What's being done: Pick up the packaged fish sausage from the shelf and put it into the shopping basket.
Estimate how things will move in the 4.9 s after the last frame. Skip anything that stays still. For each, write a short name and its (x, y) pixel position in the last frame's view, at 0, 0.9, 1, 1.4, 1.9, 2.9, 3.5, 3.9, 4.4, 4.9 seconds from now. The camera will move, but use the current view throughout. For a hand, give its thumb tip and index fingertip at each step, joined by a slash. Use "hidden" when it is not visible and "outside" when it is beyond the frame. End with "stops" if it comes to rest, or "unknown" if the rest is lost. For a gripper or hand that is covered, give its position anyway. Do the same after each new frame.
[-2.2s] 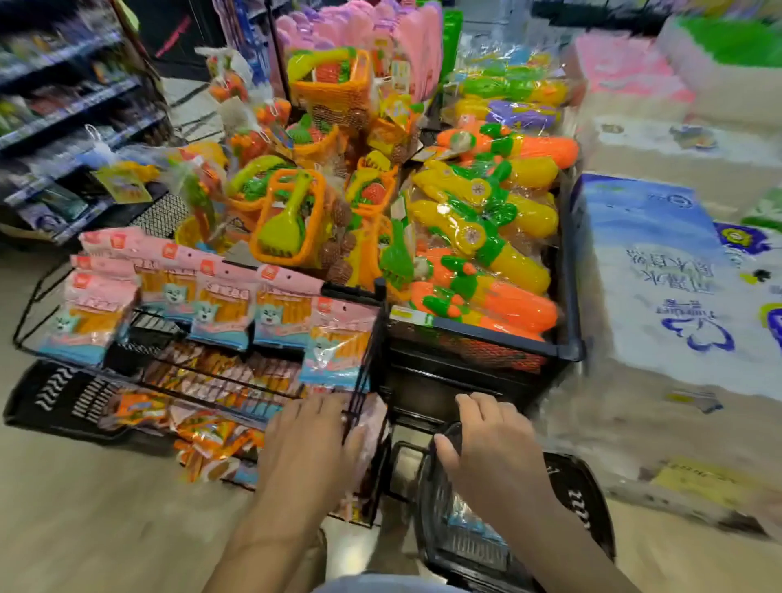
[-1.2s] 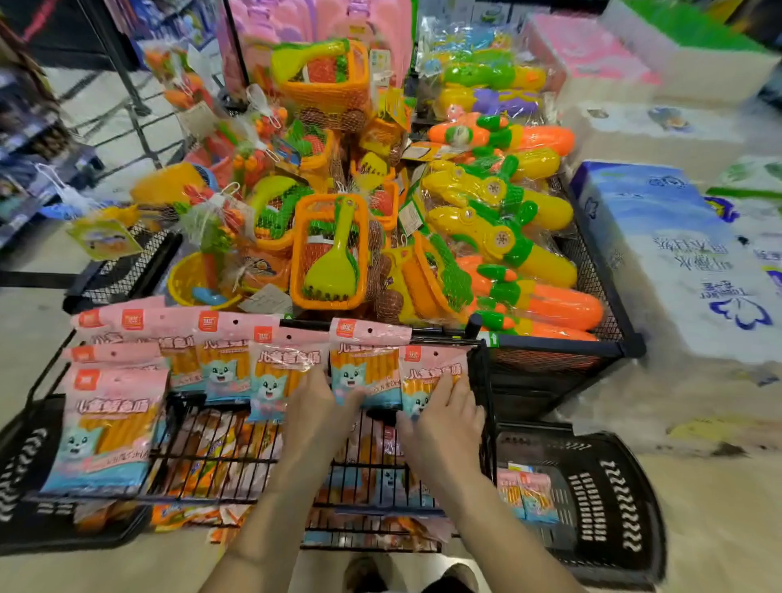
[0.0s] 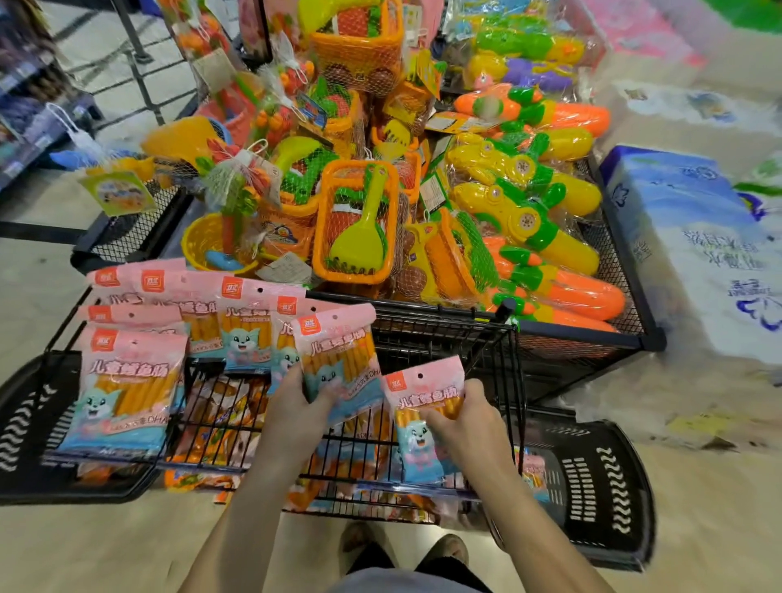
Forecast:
pink and blue fish sausage packet: (426, 419) (708, 429) (765, 443) outside (679, 469) (540, 471) (545, 479) stops
pink and blue fish sausage packet: (338, 362) (569, 382) (618, 399) (687, 442) (573, 454) (499, 470) stops
left hand: (339, 377)/(334, 366) (567, 404)/(569, 383) (617, 423)/(617, 404) (688, 464)/(682, 449) (568, 461)/(563, 452) (495, 475)/(488, 470) (505, 484)/(493, 476) (542, 491)/(527, 477) (661, 484)/(633, 465) (698, 500)/(646, 451)
right hand: (425, 407)/(453, 400) (684, 416)/(686, 399) (736, 429)/(729, 408) (778, 454)/outside (656, 465)/(666, 458) (533, 476)/(536, 470) (543, 486)/(552, 478) (585, 499)/(590, 487) (708, 520)/(711, 484) (741, 518)/(721, 474)

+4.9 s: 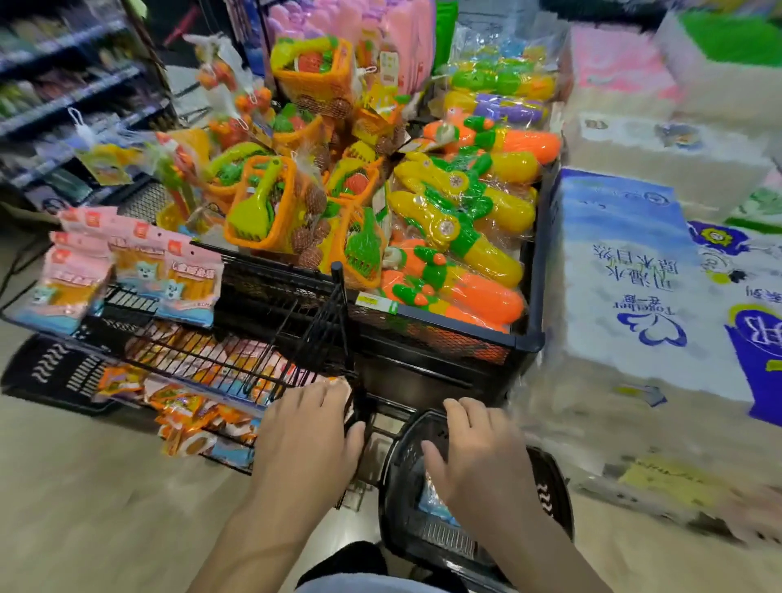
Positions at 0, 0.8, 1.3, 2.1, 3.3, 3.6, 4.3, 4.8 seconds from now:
pink and blue fish sausage packet: (189, 284) (189, 284) (189, 284) (196, 292) (380, 346) (487, 386) (517, 490) (484, 504)
pink and blue fish sausage packet: (145, 258) (145, 258) (145, 258) (150, 266) (290, 310) (390, 359) (443, 446) (437, 482)
left hand: (365, 410)/(351, 371) (111, 340)/(108, 318) (105, 292)/(108, 280) (144, 275)/(130, 281) (275, 320)/(273, 318) (379, 375)/(377, 365) (441, 452)/(439, 445) (437, 485)/(433, 478)
right hand: (430, 451)/(454, 426) (184, 362)/(226, 342) (139, 299)/(181, 279) (174, 291)/(198, 287) (353, 349)/(383, 331) (478, 397)/(498, 392) (511, 486)/(523, 479) (478, 505)/(483, 497)

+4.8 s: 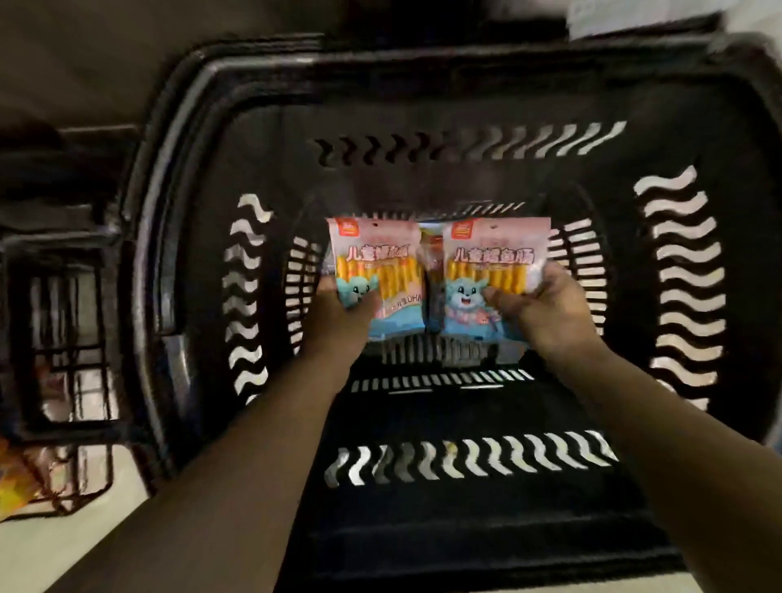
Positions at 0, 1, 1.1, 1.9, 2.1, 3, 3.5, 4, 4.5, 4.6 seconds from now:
pink and blue fish sausage packet: (492, 279) (458, 285) stops
pink and blue fish sausage packet: (378, 276) (392, 287) stops
left hand: (376, 289)/(363, 277) (373, 314)/(339, 278) (321, 351)/(281, 280) unknown
right hand: (486, 297)/(493, 273) (508, 320)/(535, 276) (575, 376)/(617, 295) unknown

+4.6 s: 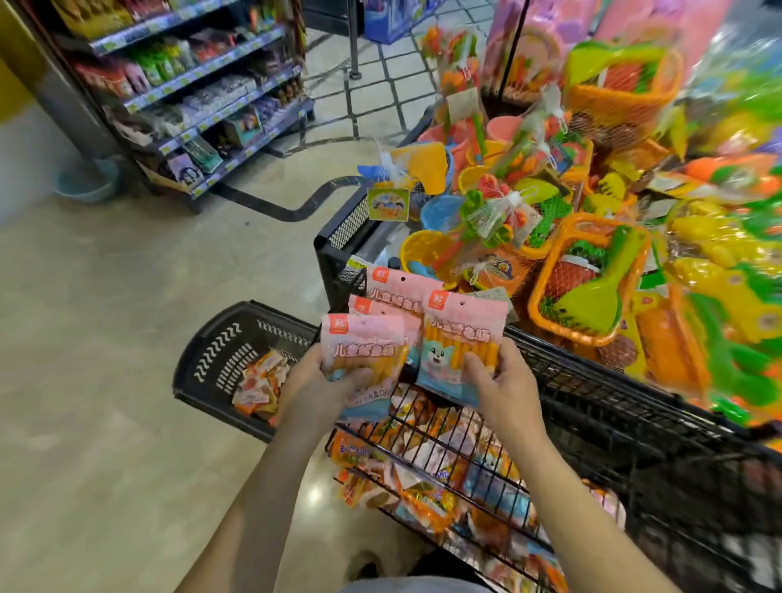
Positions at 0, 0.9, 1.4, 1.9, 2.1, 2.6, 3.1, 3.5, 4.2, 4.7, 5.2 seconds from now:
pink and blue fish sausage packet: (461, 347) outside outside outside outside outside outside outside outside stops
pink and blue fish sausage packet: (363, 366) (605, 492) outside outside outside outside (630, 583) (609, 575) stops
left hand: (371, 370)/(353, 363) (627, 516)/(623, 482) outside outside outside outside outside/(639, 582) (625, 582)/(609, 569) outside/(661, 589) outside outside
right hand: (469, 354)/(471, 338) outside outside outside outside outside outside outside outside outside outside

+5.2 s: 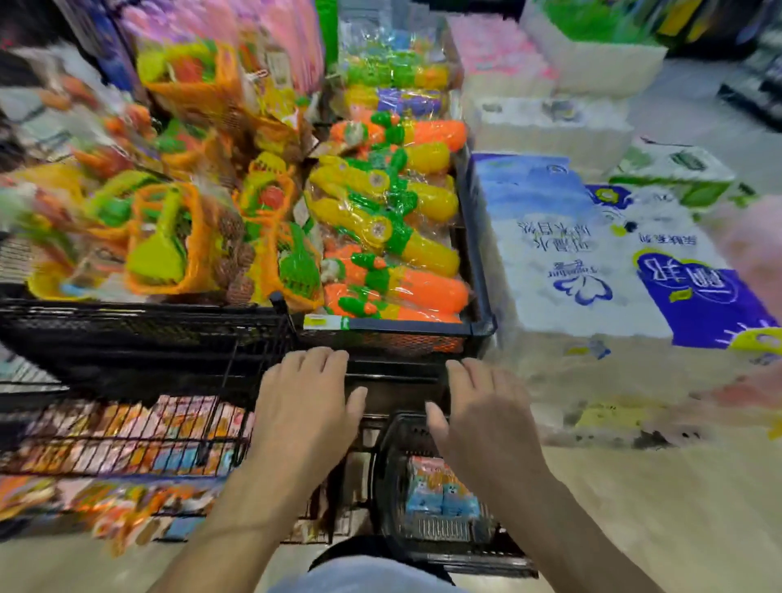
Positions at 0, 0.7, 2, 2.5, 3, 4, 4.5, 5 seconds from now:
pink and blue fish sausage packet: hidden outside outside outside outside (405, 471) (441, 402) (445, 448)
pink and blue fish sausage packet: hidden outside outside outside outside (528, 555) (523, 456) (508, 470)
left hand: (362, 395)/(342, 364) (105, 471)/(79, 438) outside outside outside (408, 483)/(408, 454) (439, 423)/(439, 406) (445, 462)/(437, 454)
right hand: (434, 414)/(457, 381) (205, 437)/(230, 371) outside outside (45, 336)/(63, 358) (560, 530)/(550, 523) (541, 454)/(538, 458) (518, 462)/(516, 458)

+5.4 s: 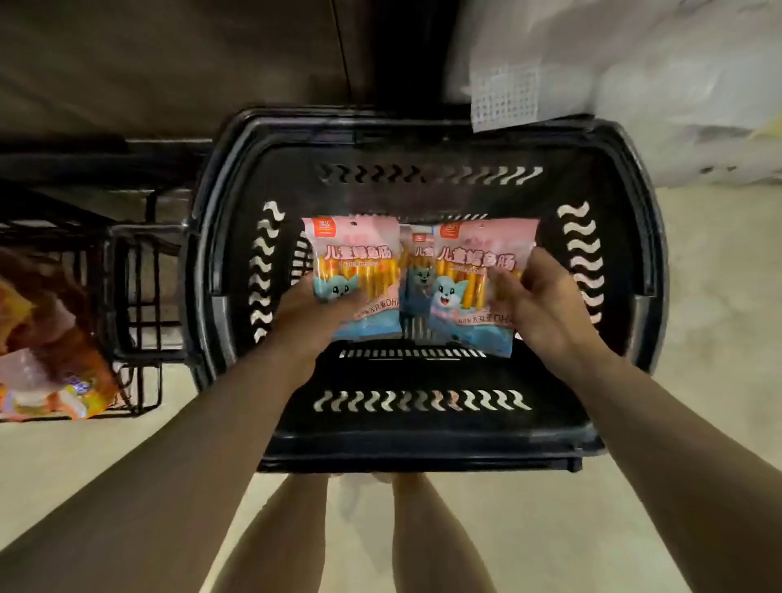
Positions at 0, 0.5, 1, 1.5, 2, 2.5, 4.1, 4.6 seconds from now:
pink and blue fish sausage packet: (354, 276) (375, 261) (376, 271) stops
pink and blue fish sausage packet: (479, 285) (437, 266) (440, 276) stops
left hand: (370, 291)/(361, 277) (383, 274)/(372, 269) (372, 285)/(345, 259) outside unknown
right hand: (495, 269)/(490, 260) (452, 266)/(453, 260) (445, 279)/(466, 260) (494, 522)/(558, 370) unknown

